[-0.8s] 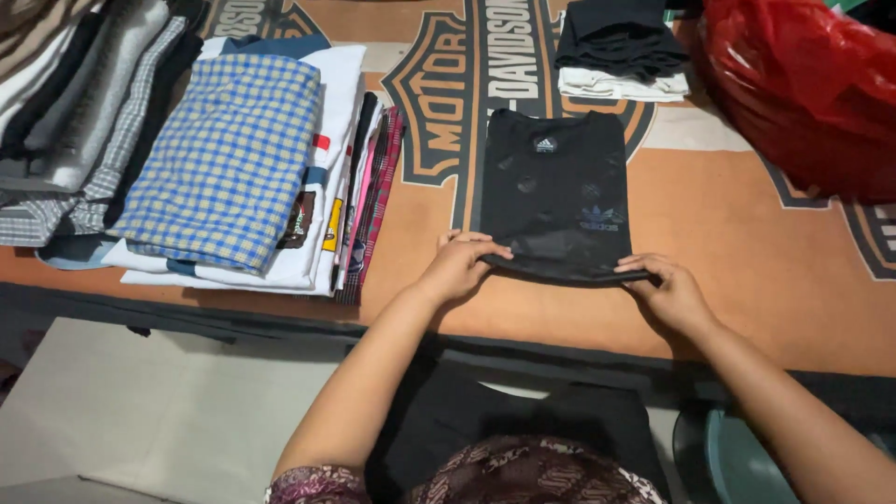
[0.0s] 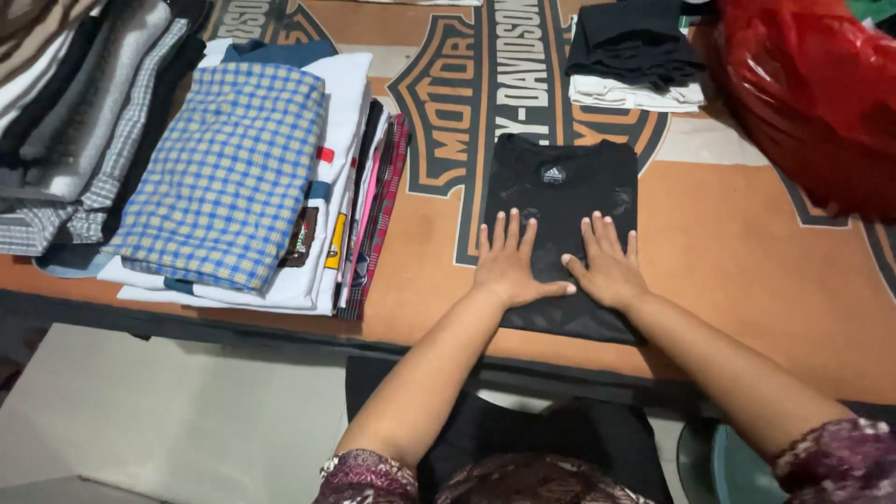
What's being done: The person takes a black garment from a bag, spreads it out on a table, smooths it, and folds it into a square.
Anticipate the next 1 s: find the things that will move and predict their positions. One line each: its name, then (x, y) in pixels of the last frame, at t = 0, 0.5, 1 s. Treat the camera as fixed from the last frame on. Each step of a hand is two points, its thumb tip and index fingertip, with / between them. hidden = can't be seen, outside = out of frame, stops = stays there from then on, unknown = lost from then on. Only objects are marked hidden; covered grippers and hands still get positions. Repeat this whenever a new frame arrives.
right hand: (564, 251)/(586, 218) (534, 204)/(534, 176) (509, 181)/(520, 150)

